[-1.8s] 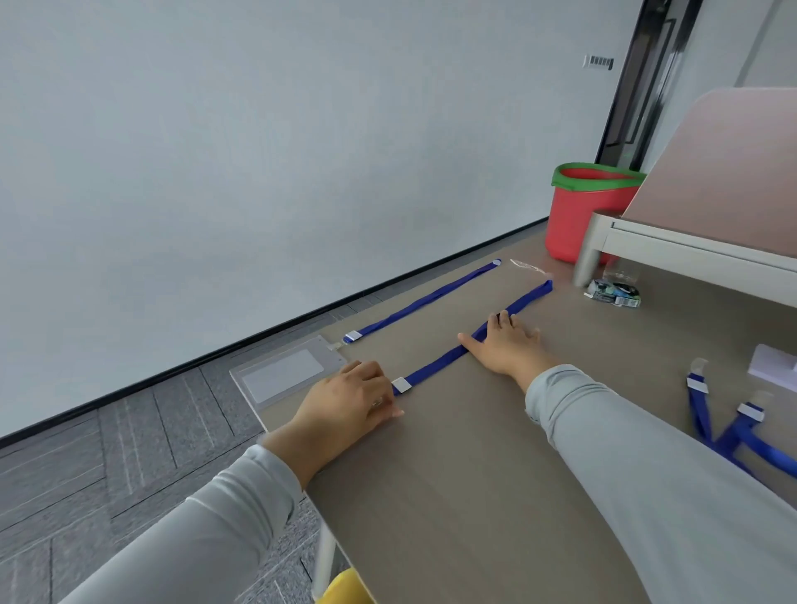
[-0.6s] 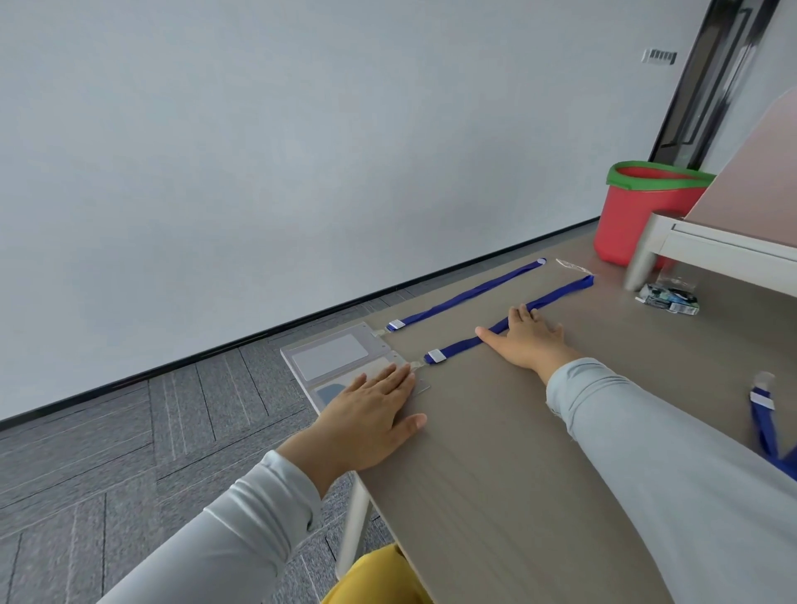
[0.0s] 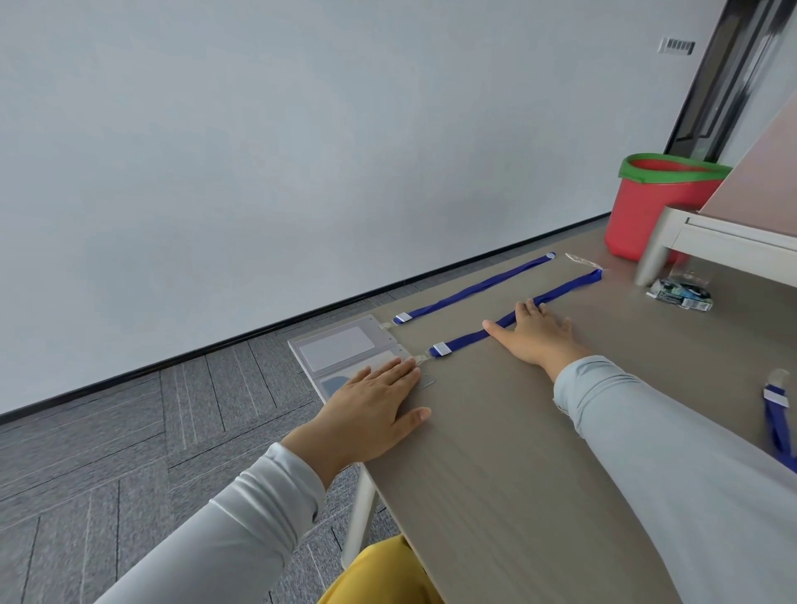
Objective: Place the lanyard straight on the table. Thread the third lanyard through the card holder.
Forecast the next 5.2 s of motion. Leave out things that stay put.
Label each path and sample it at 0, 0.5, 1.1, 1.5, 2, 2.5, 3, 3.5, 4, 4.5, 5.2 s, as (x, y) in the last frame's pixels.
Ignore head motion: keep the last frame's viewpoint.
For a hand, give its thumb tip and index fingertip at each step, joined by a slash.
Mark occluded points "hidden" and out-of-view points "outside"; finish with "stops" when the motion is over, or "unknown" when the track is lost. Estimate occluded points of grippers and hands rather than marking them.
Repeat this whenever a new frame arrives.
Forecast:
blue lanyard with attached card holder: (501, 324) (501, 324) (513, 316) (511, 314) (526, 305) (544, 302) stops
left hand: (430, 406)/(423, 360) (432, 407)/(424, 358) (482, 337)/(492, 330) (470, 335)/(487, 332) (497, 332)/(504, 322) (724, 415)/(712, 410) outside outside outside outside unknown
right hand: (486, 324)/(521, 300) (485, 325)/(519, 300) (514, 307)/(543, 290) (512, 305)/(540, 287) (562, 310)/(576, 289) outside outside outside unknown

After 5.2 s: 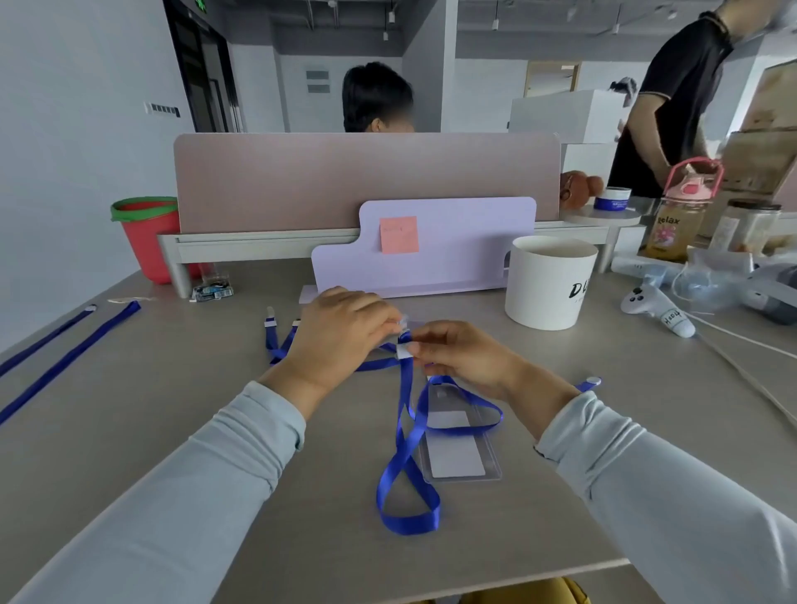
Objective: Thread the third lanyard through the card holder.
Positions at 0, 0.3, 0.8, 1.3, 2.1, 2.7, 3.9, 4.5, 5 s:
clear plastic card holder: (311, 299) (344, 328) (389, 367) (354, 364) (353, 349) (369, 343) (360, 350) (355, 384) (456, 405)
blue lanyard: (411, 448) (422, 452) (473, 439) (478, 449) (475, 455) (472, 452) (472, 444) (471, 428) (484, 349)
left hand: (400, 320)/(389, 325) (387, 343)/(388, 345) (383, 373)/(385, 380) (402, 390)/(395, 392) (394, 384)/(394, 367) (387, 377)/(392, 377) (388, 360)/(353, 317) (340, 319)/(346, 358) (503, 362)/(496, 370)
right hand: (403, 347)/(398, 349) (419, 356)/(415, 361) (407, 369)/(401, 372) (406, 384)/(402, 388) (401, 376)/(386, 369) (394, 372)/(384, 364) (410, 353)/(404, 357) (429, 324)/(426, 323) (487, 265)/(485, 267)

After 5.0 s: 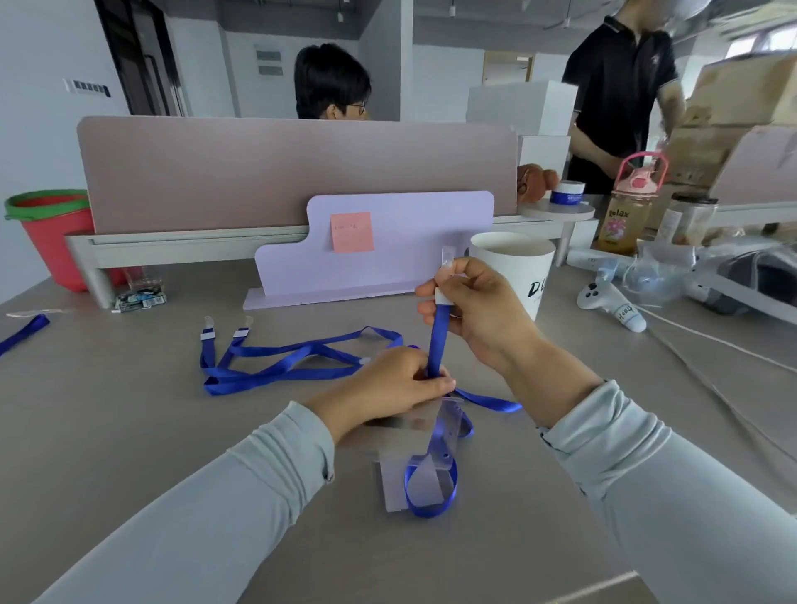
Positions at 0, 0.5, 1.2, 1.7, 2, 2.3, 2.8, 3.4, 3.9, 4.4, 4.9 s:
clear plastic card holder: (408, 430) (430, 368) (534, 409) (460, 380) (367, 386) (232, 402) (124, 413) (141, 381) (151, 370) (225, 347) (288, 367)
blue lanyard: (436, 367) (516, 325) (619, 404) (596, 419) (592, 404) stops
blue lanyard: (299, 355) (299, 355) (299, 355) (299, 355) (299, 355) (299, 355) (299, 355) (246, 357) (256, 331) (311, 290) (334, 341)
blue lanyard: (255, 380) (255, 380) (255, 380) (255, 380) (255, 380) (255, 380) (255, 380) (255, 380) (255, 380) (290, 338) (217, 337)
left hand: (458, 377)/(451, 384) (466, 318)/(465, 333) (578, 376)/(607, 353) (503, 331)/(482, 342) (403, 327)/(390, 342) (249, 343)/(233, 348) (130, 360)/(124, 359) (135, 336)/(136, 339) (141, 330)/(137, 339) (221, 330)/(214, 335) (302, 363)/(278, 356)
right hand: (437, 273)/(435, 276) (586, 275)/(587, 283) (665, 384)/(652, 375) (612, 370)/(595, 364) (483, 347)/(471, 343) (348, 357)/(337, 357) (225, 353)/(219, 358) (232, 337)/(239, 337) (234, 284)/(220, 288) (255, 187)/(264, 199) (333, 344)/(331, 350)

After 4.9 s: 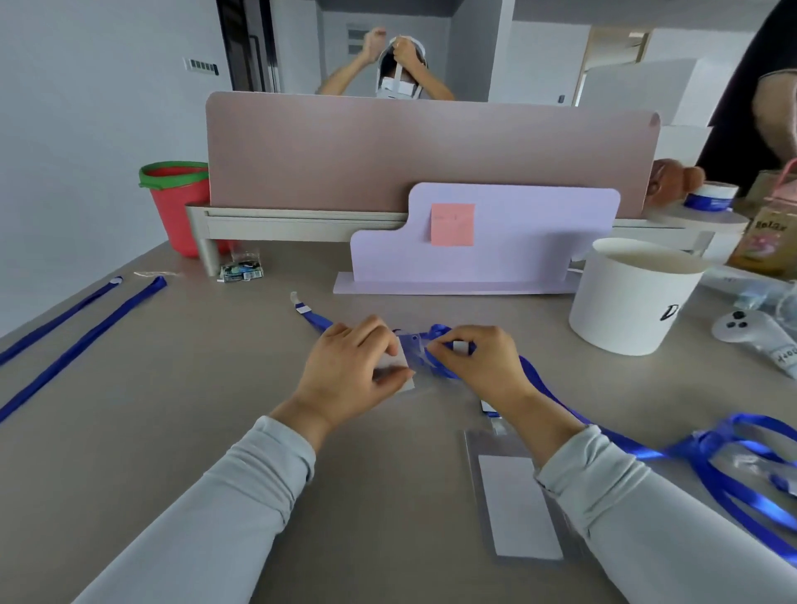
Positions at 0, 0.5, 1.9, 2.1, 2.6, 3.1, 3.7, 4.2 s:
clear plastic card holder: (394, 366) (400, 372) (386, 374) (386, 374) (389, 374) (388, 374) (387, 375) (422, 349)
blue lanyard: (436, 342) (440, 342) (440, 342) (441, 342) (443, 341) (440, 342) (440, 342) (482, 356)
left hand: (408, 365)/(384, 354) (412, 371)/(388, 362) (417, 367)/(414, 362) (413, 367)/(411, 362) (405, 376)/(403, 385) (408, 373)/(409, 376) (406, 375)/(407, 379) (437, 334)/(423, 339)
right hand: (437, 346)/(434, 353) (428, 361)/(425, 363) (418, 375)/(411, 373) (421, 372)/(413, 368) (420, 370)/(418, 373) (423, 371)/(419, 371) (421, 371)/(419, 375) (478, 355)/(481, 367)

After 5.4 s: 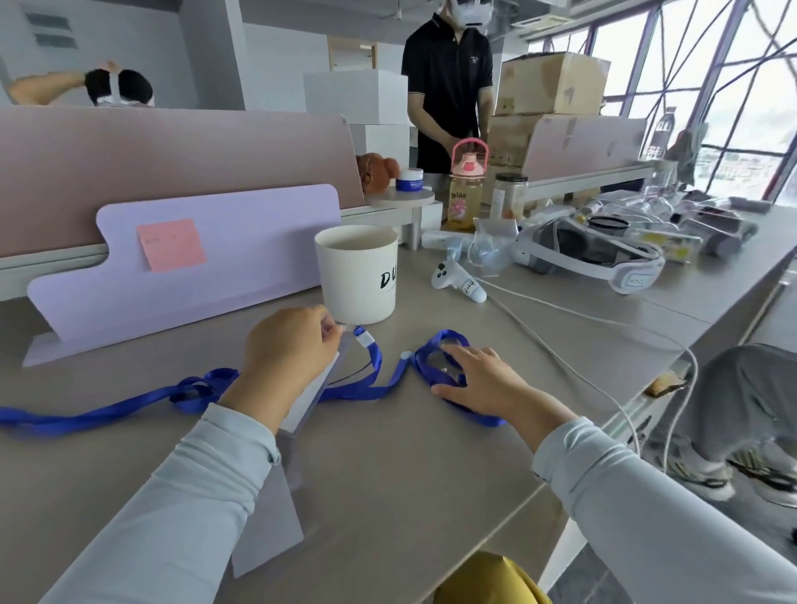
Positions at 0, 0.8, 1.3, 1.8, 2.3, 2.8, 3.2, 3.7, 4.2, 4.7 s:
clear plastic card holder: (309, 392) (291, 353) (274, 336) (272, 342) (216, 319) outside outside outside outside outside
blue lanyard: (451, 371) (409, 298) (342, 193) hidden hidden hidden hidden hidden hidden hidden
blue lanyard: (359, 380) (329, 356) (312, 366) (316, 368) (284, 367) (152, 326) outside outside outside (119, 216)
blue lanyard: (118, 408) (118, 408) (118, 408) (118, 408) (118, 408) (112, 411) (59, 427) outside (64, 332) (137, 365)
left hand: (335, 316)/(327, 323) (271, 289)/(281, 286) (240, 284)/(249, 275) (252, 292)/(262, 298) (208, 274)/(204, 280) outside outside outside outside outside
right hand: (434, 386)/(440, 344) (404, 289)/(409, 286) (351, 193)/(351, 195) (349, 224)/(351, 214) (242, 341)/(261, 322) (99, 267)/(68, 275) outside outside outside (91, 224)/(91, 201)

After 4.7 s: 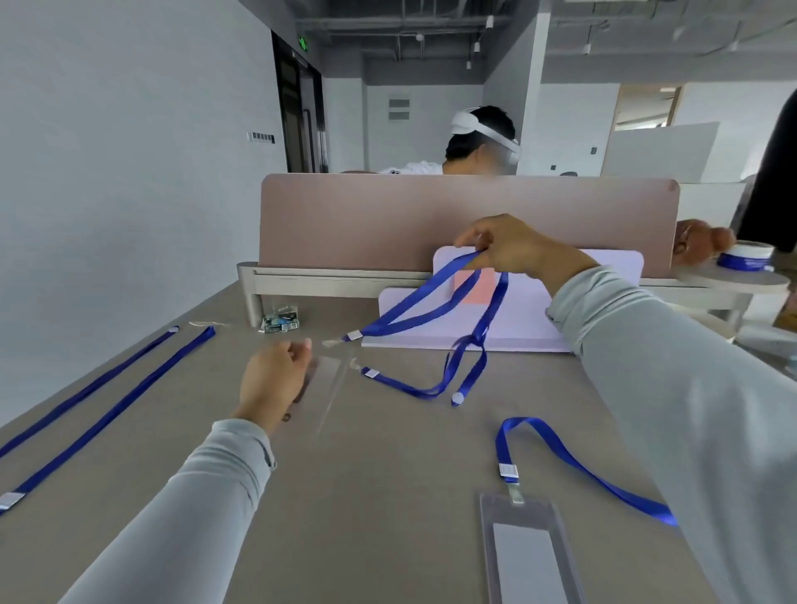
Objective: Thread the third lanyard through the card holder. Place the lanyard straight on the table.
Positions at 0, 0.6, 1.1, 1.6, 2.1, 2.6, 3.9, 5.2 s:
clear plastic card holder: (314, 392) (353, 384) (430, 392) (454, 388) (454, 396) (383, 382) outside outside
blue lanyard: (473, 264) (511, 253) (496, 299) (513, 302) (514, 296) (494, 312) (244, 388) (245, 386)
blue lanyard: (442, 380) (502, 366) (499, 379) (530, 383) (469, 319) (420, 400) stops
left hand: (303, 337)/(303, 360) (336, 333)/(345, 364) (455, 335)/(459, 342) (480, 329)/(471, 353) (467, 337)/(460, 361) (400, 323)/(385, 333) (93, 540)/(101, 506) (168, 473)/(183, 471)
right hand: (457, 268)/(457, 249) (537, 250)/(522, 263) (487, 259)/(478, 280) (492, 270)/(474, 286) (502, 262)/(480, 272) (524, 279)/(495, 278) (187, 413)/(173, 410) (240, 415)/(224, 420)

